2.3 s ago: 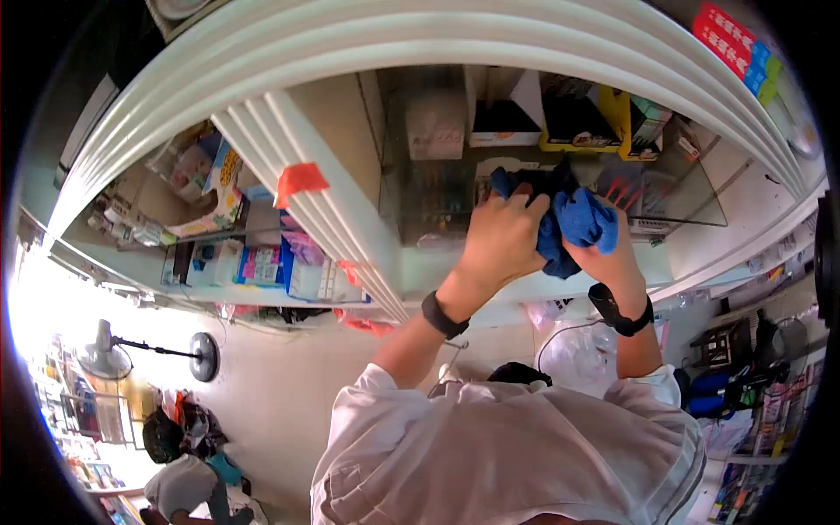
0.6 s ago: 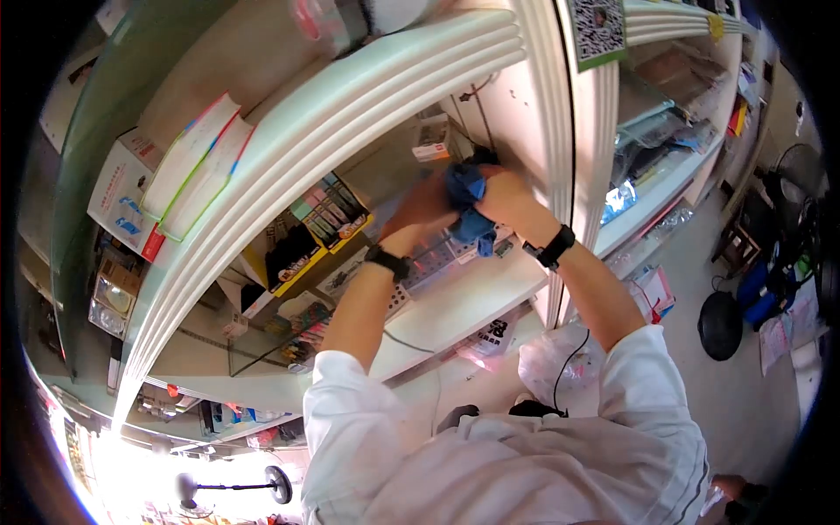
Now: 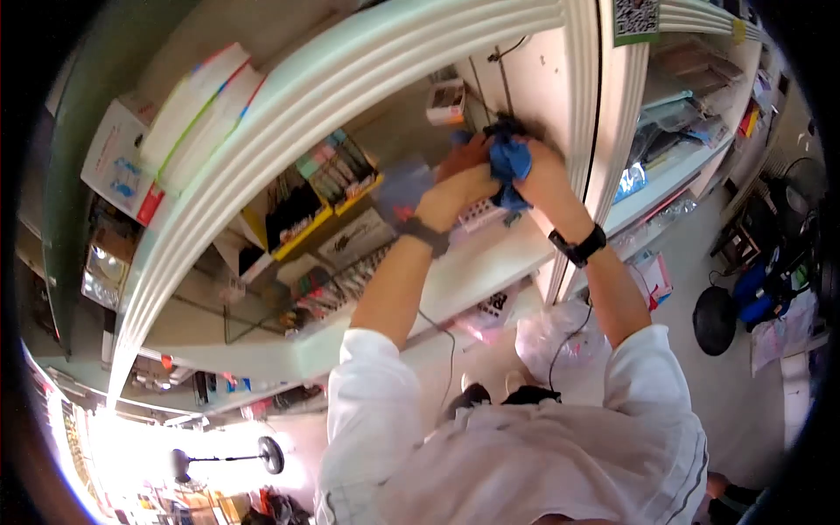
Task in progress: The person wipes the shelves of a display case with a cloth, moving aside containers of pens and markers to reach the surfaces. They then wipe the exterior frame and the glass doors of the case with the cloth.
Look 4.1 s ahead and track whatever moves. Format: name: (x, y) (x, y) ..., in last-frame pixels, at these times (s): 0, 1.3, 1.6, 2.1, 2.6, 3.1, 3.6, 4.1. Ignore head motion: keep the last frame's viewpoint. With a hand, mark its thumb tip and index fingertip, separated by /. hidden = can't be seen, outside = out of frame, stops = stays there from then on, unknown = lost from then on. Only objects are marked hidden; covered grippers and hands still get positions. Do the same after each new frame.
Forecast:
blue cleaning cloth: (508, 164) (288, 311) (207, 377) (117, 279) (128, 281) (129, 269) (126, 289) (124, 290)
left hand: (495, 180)/(497, 148) (286, 319)/(273, 301) (213, 374)/(194, 364) (114, 277)/(111, 258) (120, 303)/(121, 286) (121, 301)/(122, 276) (116, 302)/(116, 292) (113, 310)/(114, 296)
right hand: (515, 169)/(511, 140) (291, 321)/(274, 302) (211, 384)/(188, 370) (96, 291)/(90, 280) (122, 289)/(125, 260) (129, 255)/(135, 241) (119, 280)/(120, 273) (116, 270)/(121, 257)

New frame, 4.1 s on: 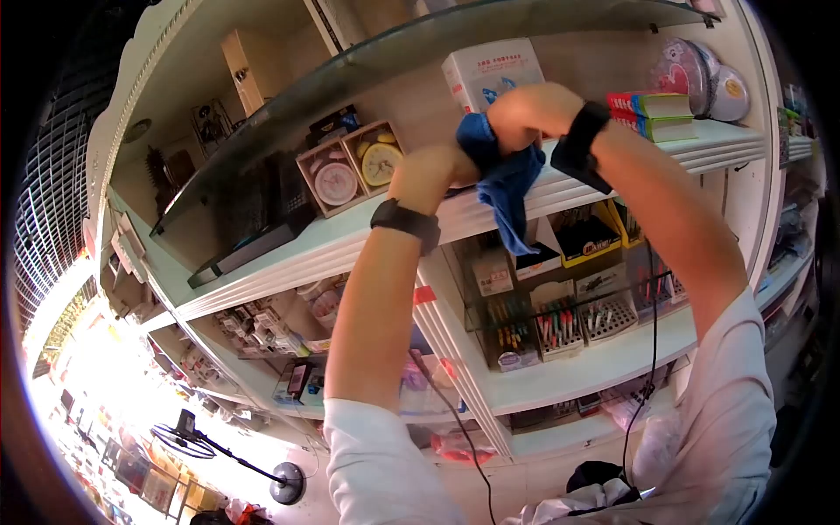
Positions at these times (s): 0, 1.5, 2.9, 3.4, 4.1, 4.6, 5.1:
blue cleaning cloth: (499, 168) (497, 171) (521, 162) (566, 159) (444, 189) (481, 234) (536, 222)
left hand: (465, 173)/(460, 167) (457, 158)/(439, 158) (480, 158)/(462, 145) (526, 144)/(513, 128) (446, 200)/(444, 177) (450, 224)/(445, 198) (470, 221)/(464, 197)
right hand: (509, 144)/(520, 140) (499, 134)/(499, 134) (522, 140)/(519, 133) (558, 107)/(558, 106) (499, 217)/(496, 212) (518, 431)/(512, 429) (497, 411)/(487, 410)

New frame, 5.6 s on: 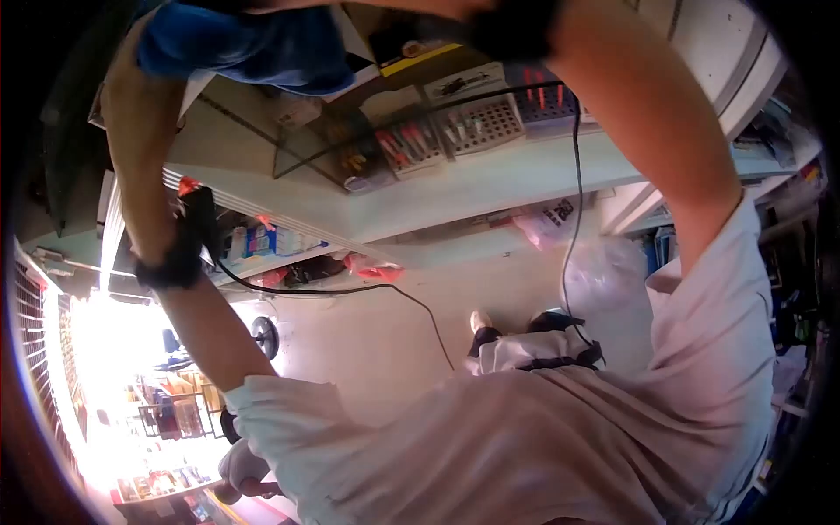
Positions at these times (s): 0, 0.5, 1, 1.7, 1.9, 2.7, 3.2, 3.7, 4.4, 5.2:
blue cleaning cloth: (243, 46) (547, 177) (513, 195) (490, 204) (473, 214) (250, 228) (266, 183) (319, 169) (362, 150) (576, 93)
left hand: (186, 31)/(180, 1) (538, 194)/(547, 165) (504, 217)/(504, 195) (479, 224)/(480, 202) (464, 227)/(460, 201) (270, 227)/(242, 221) (283, 193)/(259, 176) (323, 186)/(307, 155) (356, 166)/(345, 132) (556, 104)/(565, 69)
right hand: (233, 47)/(211, 49) (560, 199)/(560, 178) (525, 207)/(519, 186) (506, 212)/(496, 196) (474, 222)/(474, 202) (254, 235)/(236, 221) (277, 192)/(263, 166) (324, 179)/(312, 150) (370, 159)/(368, 127) (578, 105)/(583, 74)

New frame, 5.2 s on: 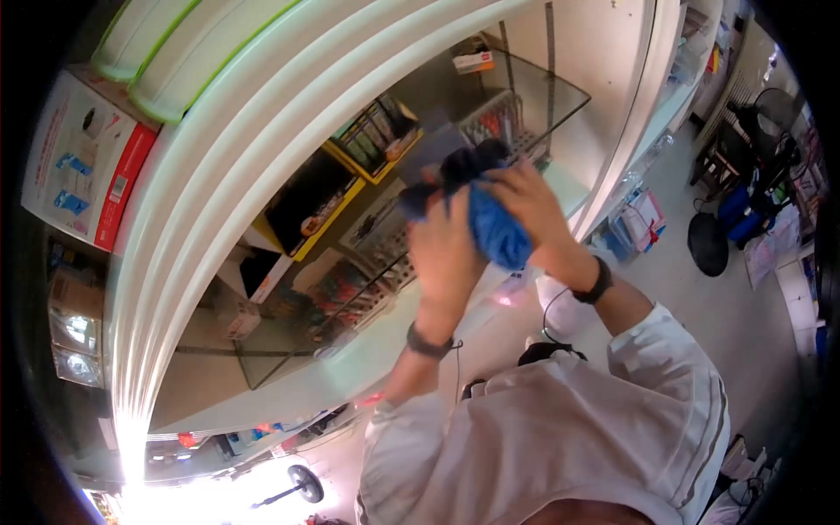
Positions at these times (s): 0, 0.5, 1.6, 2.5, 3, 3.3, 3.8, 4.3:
blue cleaning cloth: (483, 210) (457, 223) (513, 182) (513, 226) (461, 288) (486, 252) (499, 266) (430, 313)
left hand: (469, 228)/(462, 189) (456, 237)/(442, 206) (501, 200)/(490, 166) (514, 247)/(506, 217) (468, 308)/(452, 288) (492, 275)/(474, 249) (504, 285)/(493, 258) (441, 328)/(422, 307)
right hand: (490, 223)/(482, 186) (476, 230)/(462, 204) (523, 191)/(509, 157) (528, 232)/(517, 214) (478, 288)/(462, 276) (501, 251)/(488, 238) (513, 275)/(500, 256) (444, 312)/(433, 305)

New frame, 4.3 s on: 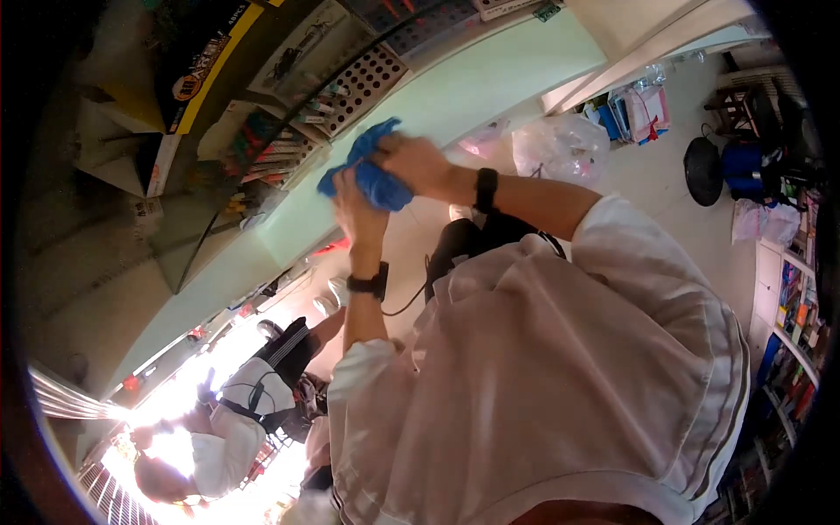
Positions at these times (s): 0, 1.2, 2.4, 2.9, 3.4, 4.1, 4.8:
blue cleaning cloth: (370, 171) (361, 187) (433, 118) (622, 188) hidden (746, 28) (696, 88)
left hand: (385, 189)/(361, 162) (372, 206)/(352, 179) (447, 154)/(421, 111) (619, 184)/(614, 168) unknown
right hand: (388, 171)/(375, 160) (377, 202)/(364, 184) (453, 130)/(438, 110) (611, 184)/(616, 170) unknown

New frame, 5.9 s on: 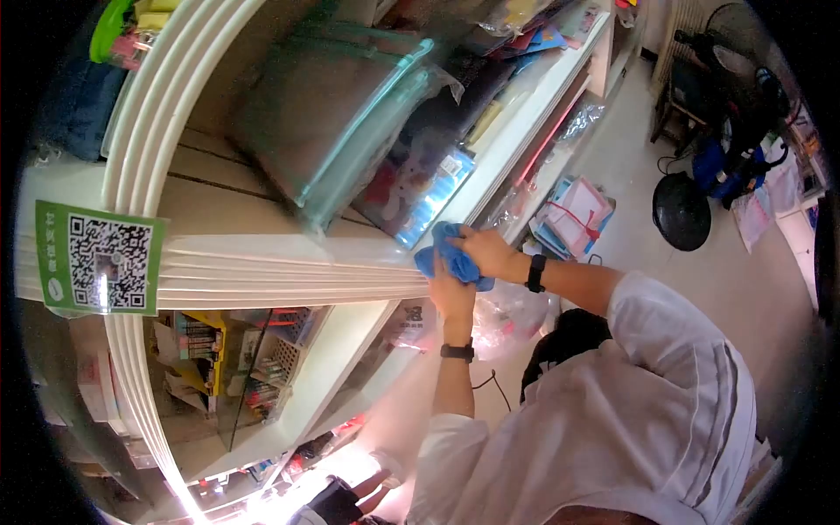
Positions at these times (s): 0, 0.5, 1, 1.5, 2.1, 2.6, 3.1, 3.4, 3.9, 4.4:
blue cleaning cloth: (451, 255) (493, 194) (562, 87) (577, 75) (513, 181) (510, 129) (492, 161) (467, 211) (491, 166) (494, 173)
left hand: (467, 273)/(448, 252) (504, 218)/(487, 198) (576, 111)/(558, 90) (585, 92)/(574, 70) (502, 193)/(490, 183) (524, 162)/(510, 131) (509, 207)/(495, 174) (478, 247)/(461, 221) (517, 206)/(494, 176) (511, 214)/(492, 184)
right hand: (461, 257)/(450, 244) (504, 201)/(492, 187) (576, 90)/(569, 82) (586, 79)/(580, 62) (518, 180)/(504, 171) (534, 137)/(516, 125) (512, 170)/(498, 168) (479, 216)/(464, 217) (514, 172)/(498, 171) (515, 182)/(503, 178)

